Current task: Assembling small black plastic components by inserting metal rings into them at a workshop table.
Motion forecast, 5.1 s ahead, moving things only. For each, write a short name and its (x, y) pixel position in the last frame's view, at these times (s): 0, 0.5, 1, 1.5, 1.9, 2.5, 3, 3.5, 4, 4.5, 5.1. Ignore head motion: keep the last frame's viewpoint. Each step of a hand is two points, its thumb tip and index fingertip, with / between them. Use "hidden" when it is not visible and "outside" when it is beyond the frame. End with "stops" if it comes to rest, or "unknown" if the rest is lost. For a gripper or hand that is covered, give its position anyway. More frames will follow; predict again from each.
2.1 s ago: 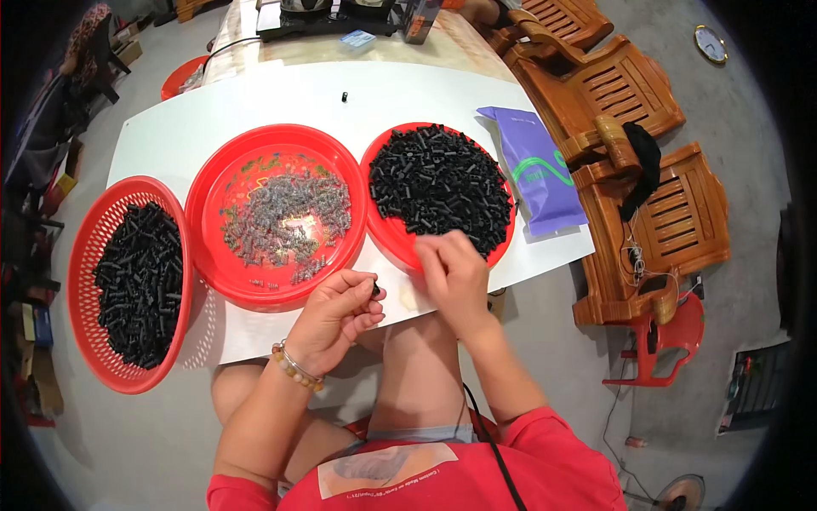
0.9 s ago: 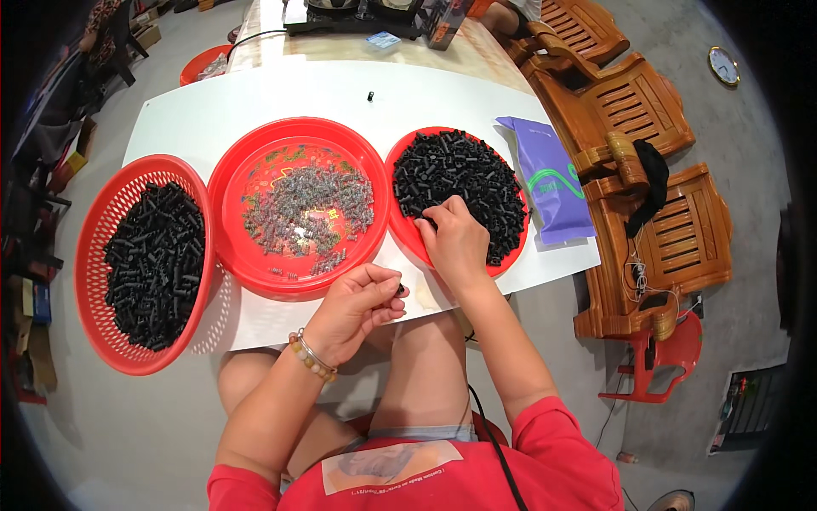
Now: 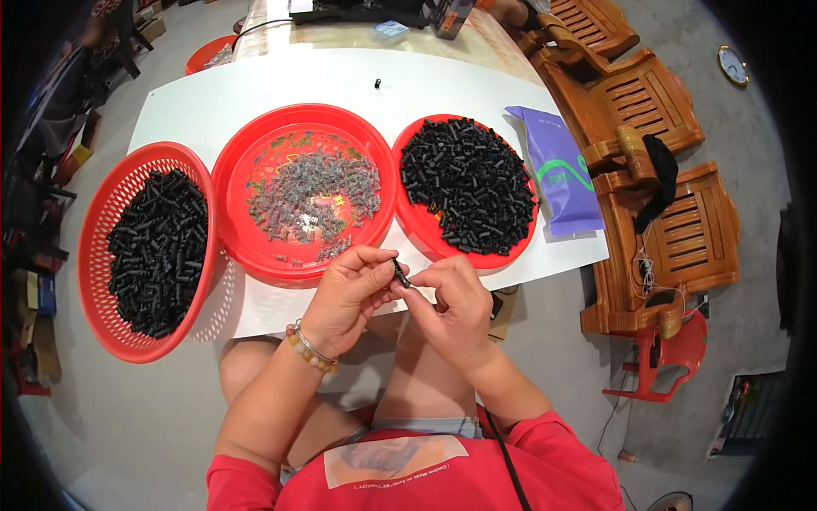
small black plastic component: (397, 267) (396, 271) (395, 309) (395, 310) hidden hidden hidden hidden hidden hidden hidden
small black plastic component: (405, 281) (401, 285) (395, 320) (394, 321) hidden hidden hidden hidden hidden hidden hidden
left hand: (384, 263)/(390, 254) (386, 271)/(392, 255) (392, 305)/(393, 243) (390, 311)/(402, 254) (160, 247)/(159, 233) (273, 245)/(275, 232) (409, 297)/(410, 289) (400, 269)/(406, 257) (390, 280)/(393, 276) (412, 338)/(422, 327) (385, 283)/(399, 275)
right hand: (406, 290)/(417, 281) (398, 295)/(415, 290) (388, 328)/(391, 289) (390, 335)/(393, 287) (462, 240)/(463, 228) (442, 219)/(447, 215) (444, 219)/(448, 216) (434, 253)/(428, 241) (396, 239)/(390, 235) (326, 238)/(326, 227) (386, 228)/(386, 216)

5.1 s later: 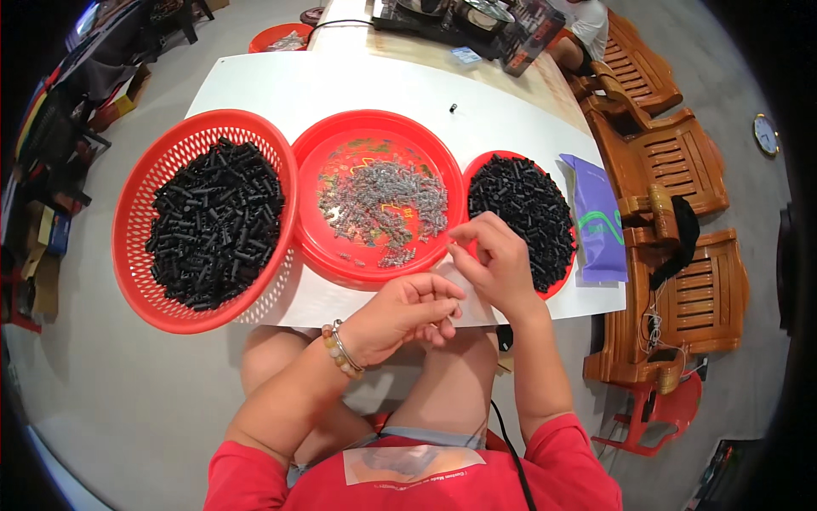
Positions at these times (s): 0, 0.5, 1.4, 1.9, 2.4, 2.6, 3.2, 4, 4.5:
small black plastic component: hidden (444, 282) (445, 294) (439, 280) (442, 281) (445, 283) (450, 280) (451, 289) (449, 323)
small black plastic component: hidden hidden hidden hidden (452, 293) (451, 295) (459, 290) (455, 299) (450, 329)
small metal spring: (451, 239) (450, 285) hidden hidden hidden hidden hidden hidden hidden
left hand: (446, 299)/(457, 293) (434, 274)/(443, 269) (438, 284)/(445, 281) (431, 272)/(439, 267) (433, 275)/(436, 265) (438, 277)/(440, 270) (439, 276)/(447, 274) (444, 292)/(453, 279) (450, 319)/(452, 258)
right hand: (452, 248)/(454, 237) (457, 302)/(461, 288) (496, 245)/(496, 239) (489, 262)/(492, 259) (448, 308)/(463, 300) (446, 309)/(460, 302) (458, 312)/(463, 303) (450, 323)/(459, 301) (437, 341)/(453, 301)

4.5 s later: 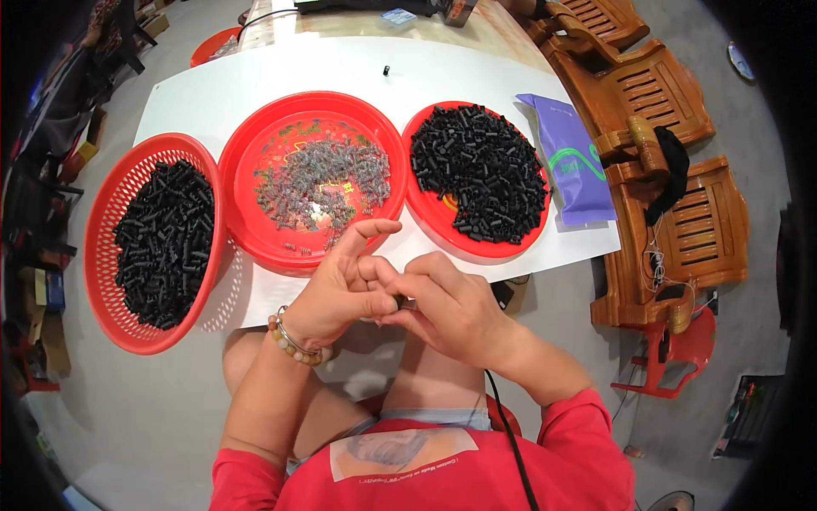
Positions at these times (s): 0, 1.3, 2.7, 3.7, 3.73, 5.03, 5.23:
small black plastic component: (398, 299) (391, 283) hidden hidden hidden hidden hidden
left hand: (395, 295)/(395, 228) (383, 279)/(384, 243) (160, 236)/(157, 220) (403, 262)/(409, 255) (405, 264)/(411, 258) (425, 321)/(440, 317) (379, 266)/(393, 253)
right hand: (390, 319)/(395, 275) (382, 307)/(392, 269) (456, 205)/(454, 198) (444, 190)/(442, 180) (446, 189)/(443, 181) (344, 227)/(342, 224) (357, 208)/(359, 203)

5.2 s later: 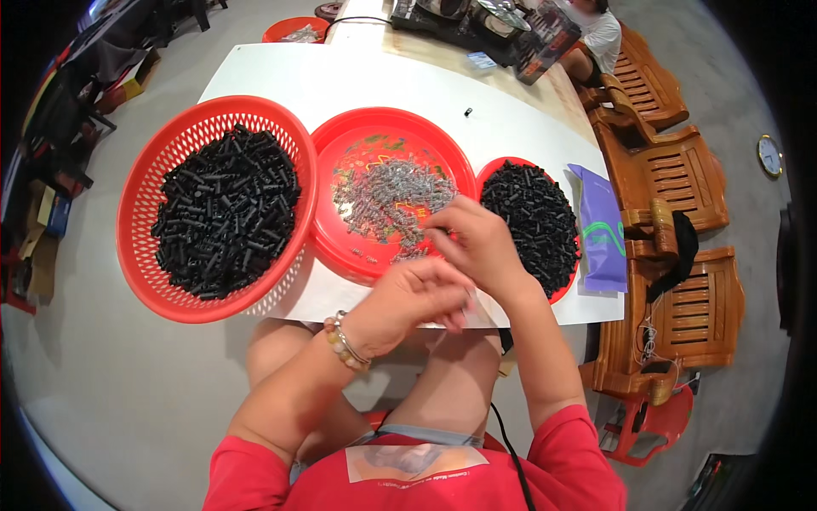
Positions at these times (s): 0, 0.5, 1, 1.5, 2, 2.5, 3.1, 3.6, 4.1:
small black plastic component: hidden (468, 272) (461, 270) (454, 273) (455, 262) (449, 259) (441, 269) stops
left hand: (451, 291)/(463, 283) (425, 246)/(429, 238) (420, 243)/(425, 238) (415, 242)/(424, 232) (425, 248)/(434, 239) (421, 248)/(430, 238) (420, 252)/(429, 236) stops
right hand: (432, 234)/(433, 229) (453, 263)/(458, 256) (450, 268)/(451, 253) (446, 275)/(454, 251) (460, 273)/(458, 242) (449, 278)/(452, 264) (446, 280)/(453, 265) stops

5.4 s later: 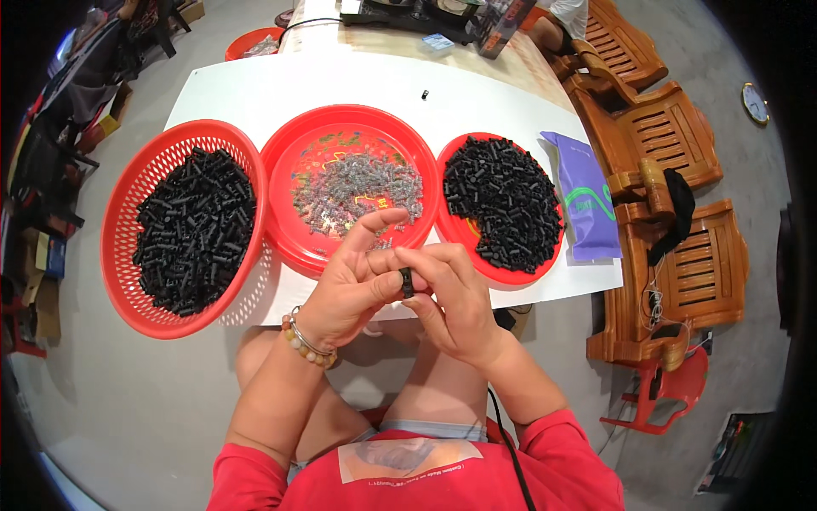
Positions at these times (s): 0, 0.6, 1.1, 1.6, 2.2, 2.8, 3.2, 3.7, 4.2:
small black plastic component: hidden hidden hidden (452, 265) hidden hidden hidden (386, 245) (385, 246)
left hand: (397, 274)/(399, 213) (176, 216)/(175, 207) (381, 258)/(388, 248) (428, 270)/(441, 274) (435, 290)/(441, 273) (454, 348)/(466, 337) (449, 335)/(460, 326) (373, 242)/(377, 239) (374, 245)/(377, 243)
right hand: (406, 292)/(406, 249) (508, 235)/(507, 231) (483, 229)/(488, 228) (460, 270)/(466, 259) (446, 260)/(441, 252) (352, 250)/(344, 248) (352, 243)/(348, 235) (415, 248)/(418, 243) (399, 272)/(400, 248)

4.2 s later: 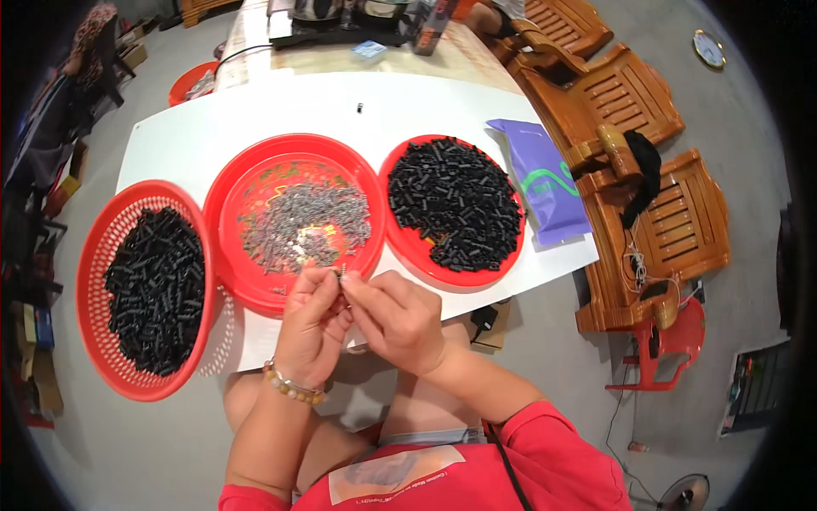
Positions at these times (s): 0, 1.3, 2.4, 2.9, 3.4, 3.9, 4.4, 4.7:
small black plastic component: (338, 275) (371, 289) (368, 281) (367, 282) (364, 287) (376, 324) (378, 333) (373, 325)
small black plastic component: hidden hidden (385, 290) (380, 294) (375, 301) (378, 337) (378, 344) (375, 338)
left hand: (327, 276)/(331, 273) (356, 284)/(361, 278) (348, 277)/(354, 270) (354, 282)/(356, 272) (361, 290)/(359, 278) (373, 324)/(364, 267) (375, 337)/(377, 267) (365, 329)/(369, 269)
right hand: (357, 298)/(352, 276) (437, 239)/(441, 234) (383, 300)/(387, 281) (373, 303)/(385, 291) (369, 311)/(383, 290) (369, 346)/(361, 306) (371, 357)/(367, 320) (374, 358)/(368, 299)

